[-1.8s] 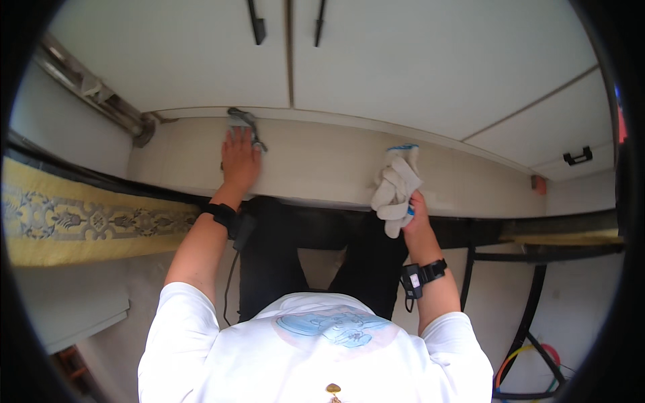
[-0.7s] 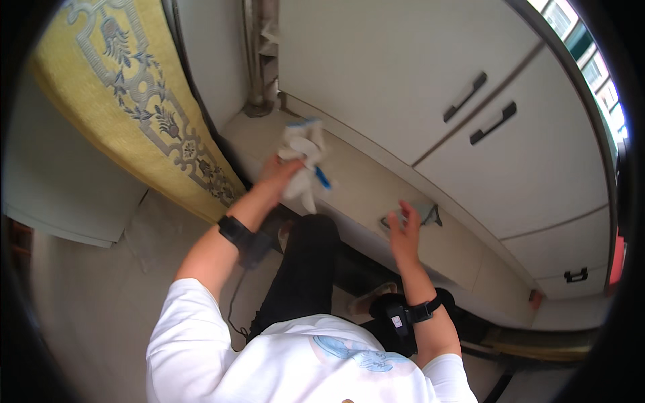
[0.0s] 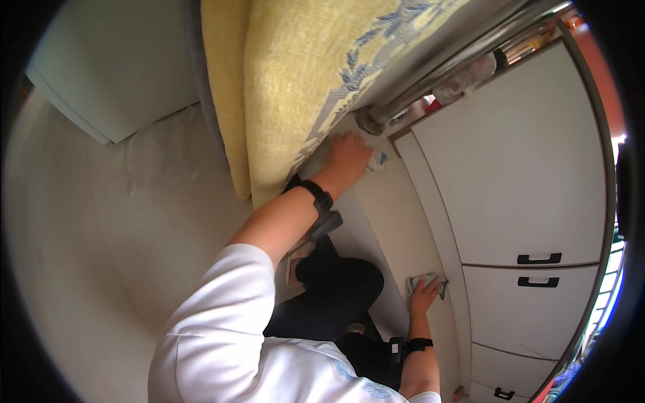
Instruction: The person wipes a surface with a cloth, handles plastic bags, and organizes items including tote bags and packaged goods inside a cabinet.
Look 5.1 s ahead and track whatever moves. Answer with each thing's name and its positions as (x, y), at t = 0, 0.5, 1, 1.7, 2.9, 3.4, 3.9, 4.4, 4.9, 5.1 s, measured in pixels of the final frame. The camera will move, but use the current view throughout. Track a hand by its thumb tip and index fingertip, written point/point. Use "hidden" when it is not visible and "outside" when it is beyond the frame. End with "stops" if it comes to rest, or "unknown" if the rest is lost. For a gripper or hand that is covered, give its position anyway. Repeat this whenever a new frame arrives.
gray-green cleaning cloth: (426, 284) (422, 280) (427, 279) (400, 178) (416, 288) (405, 285) (364, 187) (402, 309) (411, 267) (410, 269)
white work gloves with blue cuffs: (371, 157) (217, 203) (176, 136) stops
left hand: (356, 160)/(362, 154) (209, 204)/(204, 190) (257, 217)/(257, 211) (356, 200)/(361, 179) (270, 127)/(272, 114) (297, 152)/(299, 131) (310, 166)/(319, 151) (328, 192)/(337, 174) (337, 141)/(339, 131) (360, 89)/(358, 68)
right hand: (421, 279)/(436, 277) (421, 273)/(436, 270) (421, 275)/(435, 269) (368, 199)/(379, 181) (404, 286)/(414, 288) (392, 272)/(404, 280) (332, 198)/(346, 186) (417, 301)/(417, 301) (394, 269)/(412, 263) (391, 268)/(410, 262)

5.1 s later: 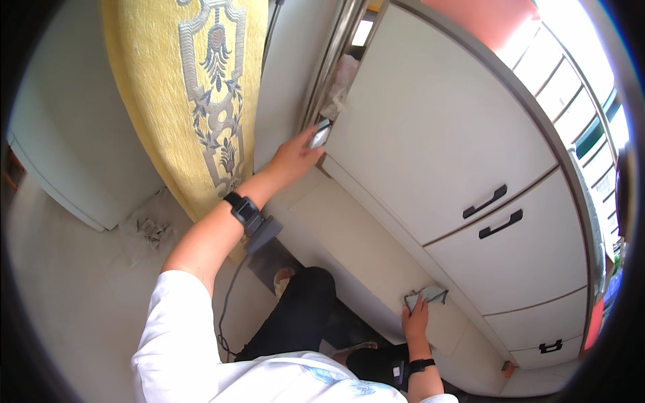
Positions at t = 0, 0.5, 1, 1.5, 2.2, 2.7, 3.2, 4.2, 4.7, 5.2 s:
slim silver utility knife: hidden hidden hidden hidden hidden hidden hidden (313, 159) (298, 214) (306, 245)
left hand: (322, 149)/(314, 126) (333, 106)/(336, 77) (326, 142)/(328, 122) (293, 178)/(290, 174) (326, 149)/(330, 144) (333, 141)/(335, 144) (331, 138)/(335, 142) (300, 173)/(305, 173) (275, 239)/(280, 231) (277, 258)/(286, 250)
right hand: (407, 303)/(423, 289) (404, 306)/(421, 292) (460, 268)/(477, 258) (500, 233)/(497, 230) (507, 232)/(502, 239) (508, 235)/(504, 236) (507, 233)/(503, 236) (506, 233)/(505, 230) (439, 248)/(435, 251) (316, 241)/(306, 243)

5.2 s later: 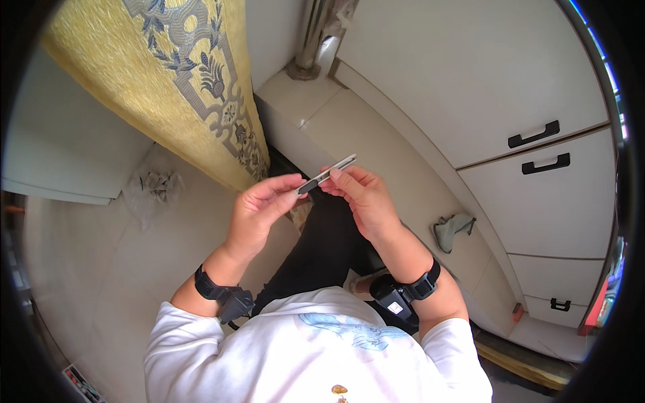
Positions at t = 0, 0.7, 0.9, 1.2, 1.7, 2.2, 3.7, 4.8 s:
slim silver utility knife: (326, 174) (294, 200) (285, 205) (280, 212) (291, 207) (283, 207) (299, 211) (311, 219)
left hand: (292, 194)/(301, 183) (252, 224)/(259, 209) (245, 234)/(253, 217) (238, 241)/(251, 212) (271, 253)/(266, 222) (286, 256)/(286, 248) (295, 257)/(292, 255) (300, 265)/(293, 263)
right hand: (338, 169)/(325, 171) (310, 197)/(297, 197) (302, 200)/(288, 201) (303, 199)/(286, 199) (292, 207)/(276, 214) (283, 218)/(269, 220) (294, 225)/(299, 232) (318, 212)/(320, 218)

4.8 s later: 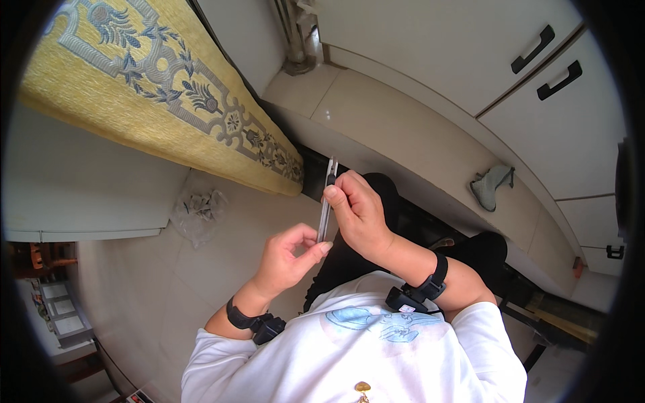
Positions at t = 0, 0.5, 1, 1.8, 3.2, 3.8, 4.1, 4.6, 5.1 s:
slim silver utility knife: (328, 199) (328, 202) (336, 200) (327, 191) (337, 204) (337, 207) (330, 213) stops
left hand: (326, 247)/(321, 246) (329, 246)/(327, 243) (331, 247)/(333, 242) (326, 237)/(328, 233) (308, 232)/(313, 237) (323, 237)/(323, 235) (313, 234)/(309, 225) (309, 237)/(310, 231) (307, 236)/(308, 233)
right hand: (329, 190)/(335, 196) (346, 163)/(314, 190) (341, 174)/(323, 186) (326, 211)/(311, 214) (344, 200)/(329, 198) (339, 209)/(325, 208) (344, 204)/(331, 200) (354, 193)/(337, 200) (371, 173)/(350, 193)

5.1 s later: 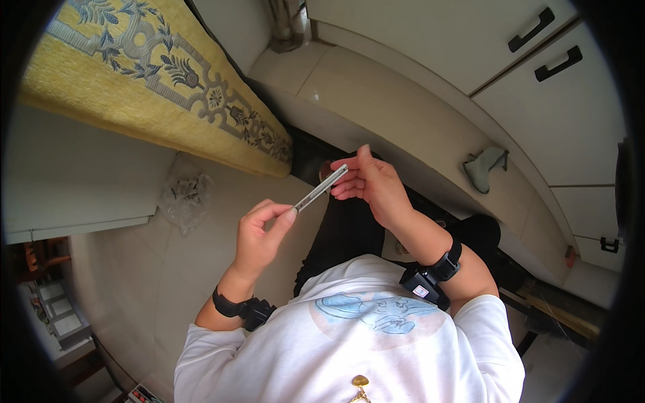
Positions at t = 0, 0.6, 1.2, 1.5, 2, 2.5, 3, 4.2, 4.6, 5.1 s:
slim silver utility knife: (321, 188) (325, 185) (267, 120) (267, 87) (281, 71) (300, 44) (314, 26) hidden hidden hidden
translucent plastic bag with red print: hidden hidden outside outside outside outside outside outside outside (317, 55)
left hand: (292, 214)/(294, 212) (296, 205)/(303, 207) (251, 139)/(262, 152) (258, 98)/(269, 107) (268, 79)/(276, 91) (298, 51)/(308, 61) (308, 26)/(318, 40) outside outside (324, 78)/(325, 62)
right hand: (359, 148)/(337, 169) (354, 158)/(346, 166) (410, 154)/(396, 162) (461, 160)/(459, 158) (467, 169)/(471, 162) (467, 170)/(471, 163) (466, 173)/(470, 164) (470, 173)/(473, 162) (471, 179)/(470, 164) (459, 169)/(465, 149)

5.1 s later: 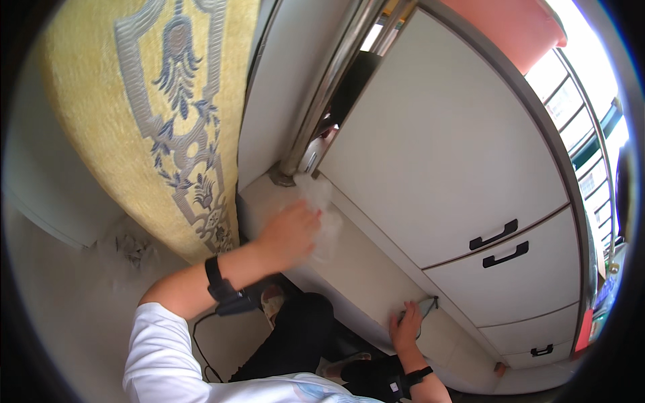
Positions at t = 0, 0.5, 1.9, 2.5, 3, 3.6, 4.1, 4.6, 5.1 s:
translucent plastic bag with red print: (314, 214) (371, 272) (378, 273) (378, 275) (378, 272) (384, 269) (383, 265) (362, 247) (352, 261)
folded green tote bag: (353, 86) (353, 86) hidden (337, 90) (320, 111) (235, 245) (187, 293) (155, 278) (155, 278)
left hand: (312, 237)/(319, 224) (357, 180)/(359, 163) (381, 41)/(384, 53) (362, 65)/(355, 78) (314, 139)/(301, 138) (231, 294)/(208, 250) (160, 307)/(155, 280) (179, 293)/(175, 280) (337, 121)/(341, 117)
right hand: (394, 318)/(404, 303) (373, 295)/(383, 278) (377, 298)/(380, 294) (375, 297)/(377, 299) (375, 298)/(381, 302) (380, 295)/(387, 299) (383, 285)/(389, 284) (367, 276)/(376, 266) (354, 280)/(355, 271)

